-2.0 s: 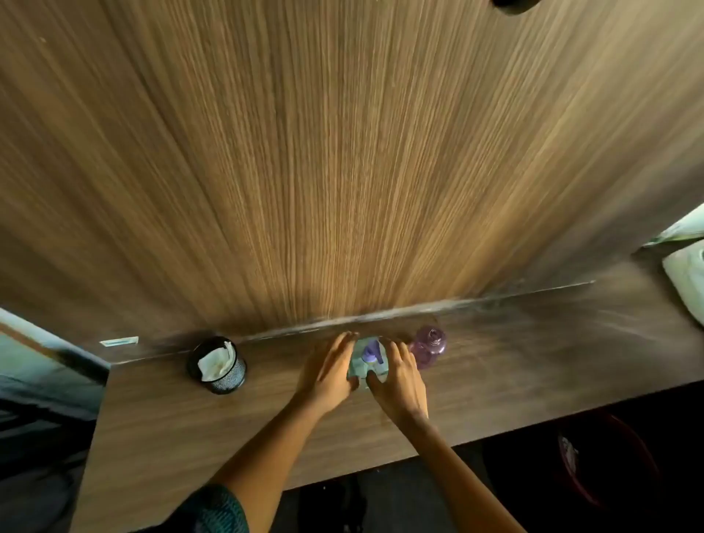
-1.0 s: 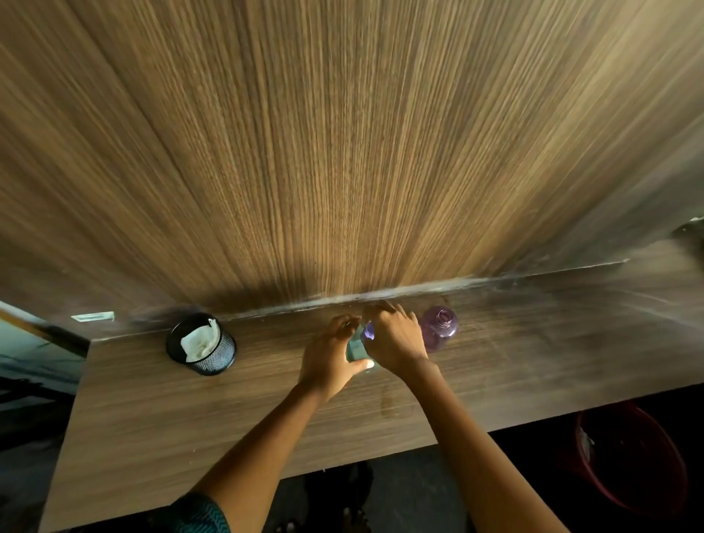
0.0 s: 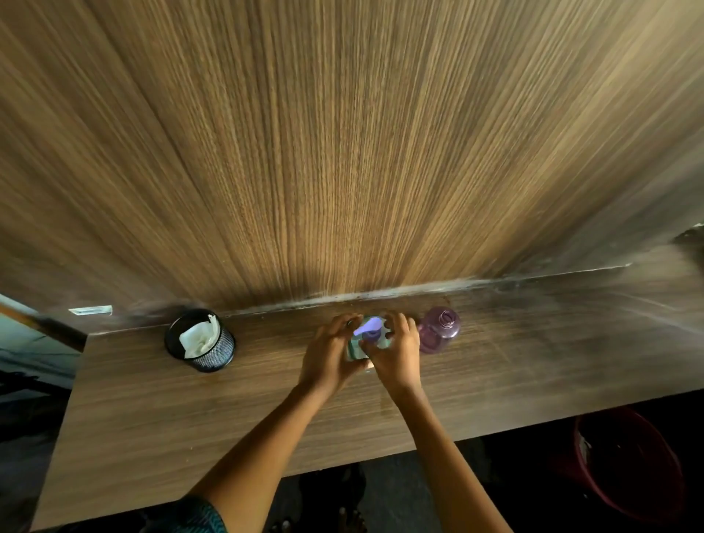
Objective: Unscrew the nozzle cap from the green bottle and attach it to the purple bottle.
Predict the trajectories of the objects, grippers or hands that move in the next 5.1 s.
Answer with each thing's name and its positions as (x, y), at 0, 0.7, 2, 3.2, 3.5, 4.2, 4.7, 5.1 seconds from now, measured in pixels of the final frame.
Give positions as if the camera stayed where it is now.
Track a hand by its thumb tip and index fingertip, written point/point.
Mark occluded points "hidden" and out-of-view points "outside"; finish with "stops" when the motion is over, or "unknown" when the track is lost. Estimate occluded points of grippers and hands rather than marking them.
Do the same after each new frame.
green square bottle: (359, 348) (375, 343) (367, 343) stops
purple pump nozzle cap: (372, 329) (453, 287) (455, 311) stops
purple round bottle: (439, 329) (439, 329) (444, 321) (441, 328) (439, 337) (441, 344) stops
left hand: (369, 358)/(359, 316) (377, 362)/(362, 313) (445, 327)/(448, 315) (442, 330)/(446, 315) (454, 328)/(451, 311) (445, 332)/(448, 315) (442, 324)/(453, 328) (441, 323)/(453, 327)
right hand: (366, 340)/(381, 324) (436, 293)/(446, 287) (452, 320)/(450, 306) (445, 319)/(447, 315) (441, 315)/(453, 307) (446, 324)/(449, 310) (445, 325)/(442, 313) (438, 320)/(456, 301)

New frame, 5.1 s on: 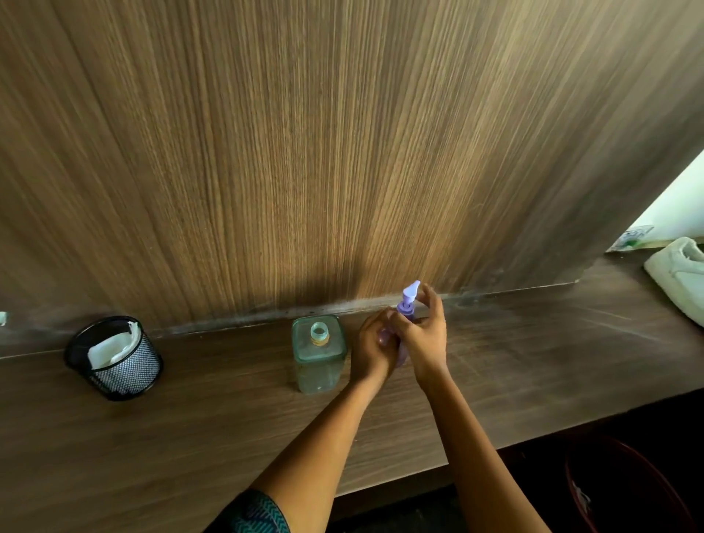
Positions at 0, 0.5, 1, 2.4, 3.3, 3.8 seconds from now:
right hand: (392, 314)/(410, 293) (389, 310)/(411, 303) (392, 309)/(410, 305) (387, 310)/(410, 308) (392, 315)/(408, 293) (400, 312)/(409, 306)

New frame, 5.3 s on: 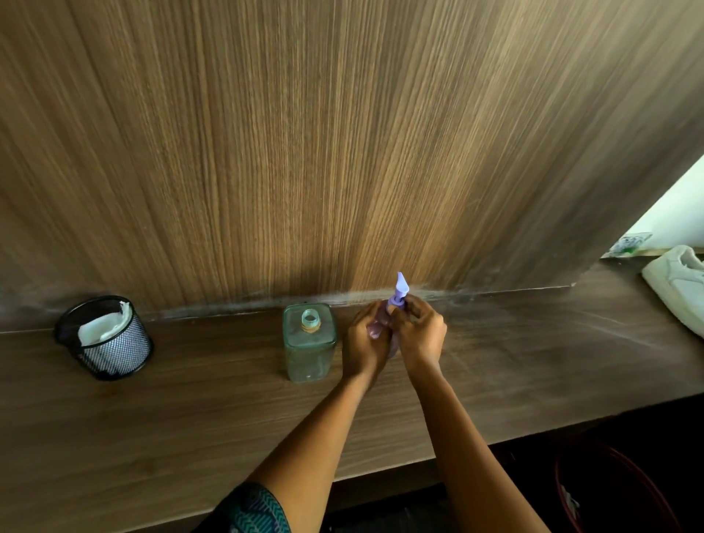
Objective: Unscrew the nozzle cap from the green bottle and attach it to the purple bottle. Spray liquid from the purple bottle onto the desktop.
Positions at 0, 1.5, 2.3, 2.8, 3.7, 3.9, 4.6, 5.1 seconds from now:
green square bottle: (309, 342) (239, 355) stops
purple pump nozzle cap: (399, 291) (400, 291) (405, 310) (427, 336) stops
purple round bottle: (383, 325) (380, 335) (386, 353) (407, 373) stops
left hand: (384, 317)/(396, 312) (253, 378)/(226, 310) (251, 379)/(221, 306) stops
right hand: (393, 307)/(392, 299) (395, 307)/(399, 297) (392, 348)/(398, 318) (411, 366)/(432, 312) (396, 373)/(424, 317) (400, 378)/(425, 317) (388, 379)/(421, 317) (394, 378)/(424, 317)

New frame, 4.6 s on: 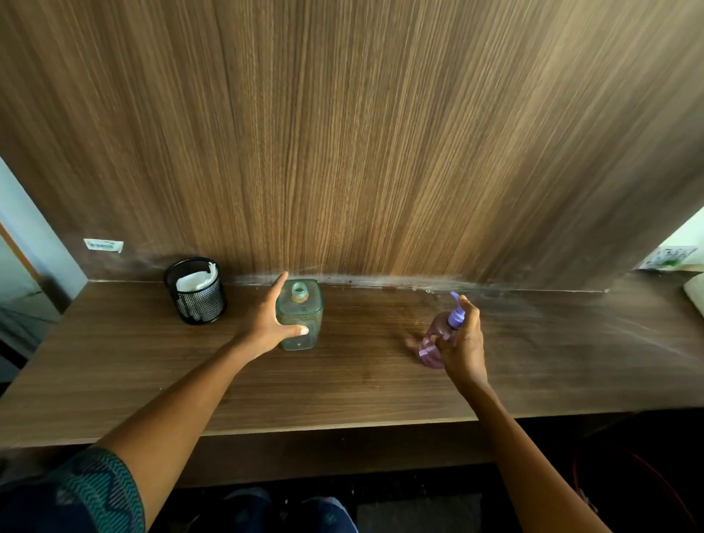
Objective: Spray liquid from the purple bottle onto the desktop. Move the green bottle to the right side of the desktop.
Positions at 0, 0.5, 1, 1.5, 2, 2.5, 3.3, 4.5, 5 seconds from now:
green square bottle: (299, 313) (300, 313) (300, 313) (299, 313) (299, 313) (297, 313) (293, 316) (436, 316) (470, 308)
purple pump nozzle cap: (456, 312) (457, 311) (455, 311) (456, 312) (456, 312) (459, 311) (458, 254) (465, 253) (465, 253)
purple round bottle: (437, 340) (437, 340) (436, 340) (435, 340) (435, 340) (435, 341) (439, 292) (446, 286) (446, 286)
left hand: (307, 332)/(285, 271) (306, 331)/(286, 272) (306, 331)/(285, 271) (306, 331)/(284, 271) (307, 329)/(285, 271) (307, 331)/(287, 274) (308, 332)/(292, 276) (430, 342)/(412, 287) (360, 350)/(375, 341)
right hand: (421, 346)/(454, 295) (426, 344)/(456, 295) (424, 345)/(457, 294) (418, 339)/(453, 296) (420, 344)/(456, 299) (425, 338)/(463, 288) (440, 277)/(462, 235) (420, 326)/(467, 303) (448, 314)/(500, 293)

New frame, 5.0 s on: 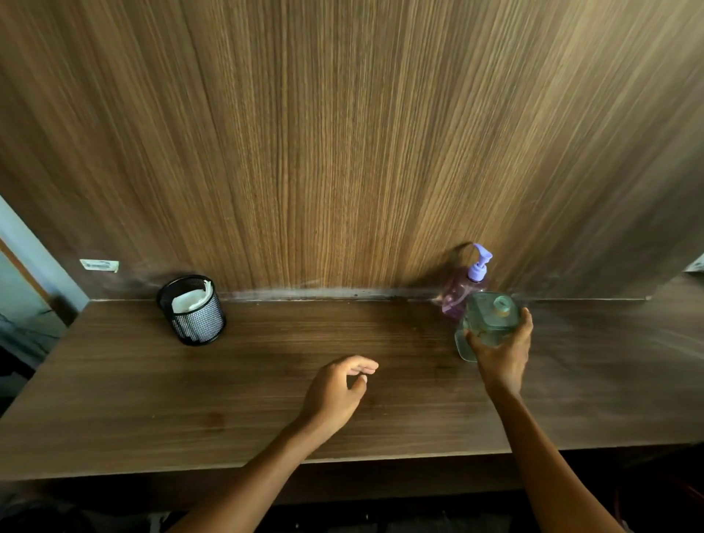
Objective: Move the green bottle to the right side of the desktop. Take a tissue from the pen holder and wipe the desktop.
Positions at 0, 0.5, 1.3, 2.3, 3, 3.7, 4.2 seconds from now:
white tissue: (191, 299) (191, 299) (191, 299) (170, 285) (180, 280) (179, 287) (178, 292)
left hand: (362, 376)/(379, 365) (331, 395)/(351, 385) (192, 400)/(202, 374) (185, 349)/(190, 333) (182, 346)/(185, 333) stops
right hand: (463, 332)/(522, 308) (466, 366)/(503, 336) (224, 361)/(216, 358) (197, 272)/(190, 271) (208, 264)/(197, 258) (170, 295)/(182, 292) (172, 273)/(175, 274)

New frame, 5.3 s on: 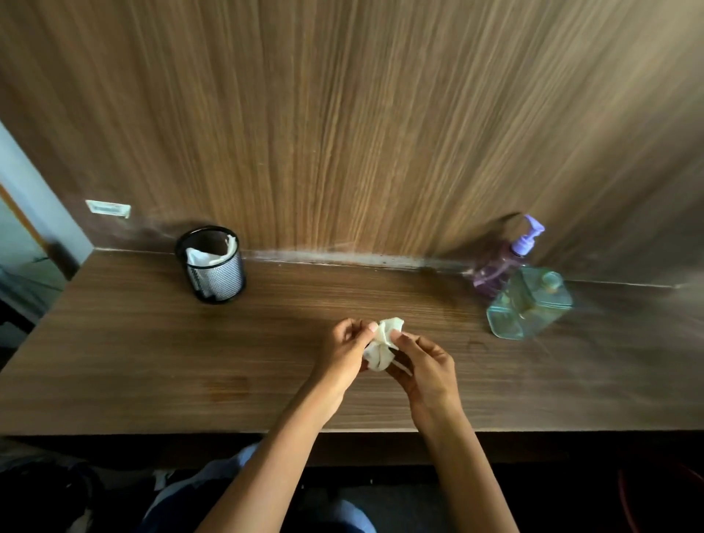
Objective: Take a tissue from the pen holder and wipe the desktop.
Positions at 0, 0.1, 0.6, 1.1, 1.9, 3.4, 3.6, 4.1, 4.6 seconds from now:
white tissue: (382, 343) (396, 344) (424, 349) (436, 367) (440, 328) (436, 303) (409, 288) (399, 301) (367, 326)
left hand: (377, 320)/(376, 329) (383, 318)/(385, 329) (412, 340)/(399, 319) (393, 324)/(390, 314) (376, 317)/(384, 309) (344, 307)/(351, 301) (341, 306)/(347, 301) (321, 302)/(327, 297) (309, 300)/(313, 296)
right hand: (389, 336)/(388, 339) (404, 335)/(405, 338) (445, 337)/(449, 342) (452, 350)/(455, 337) (395, 331)/(432, 307) (393, 307)/(428, 284) (358, 282)/(404, 267) (360, 306)/(398, 282) (320, 342)/(362, 309)

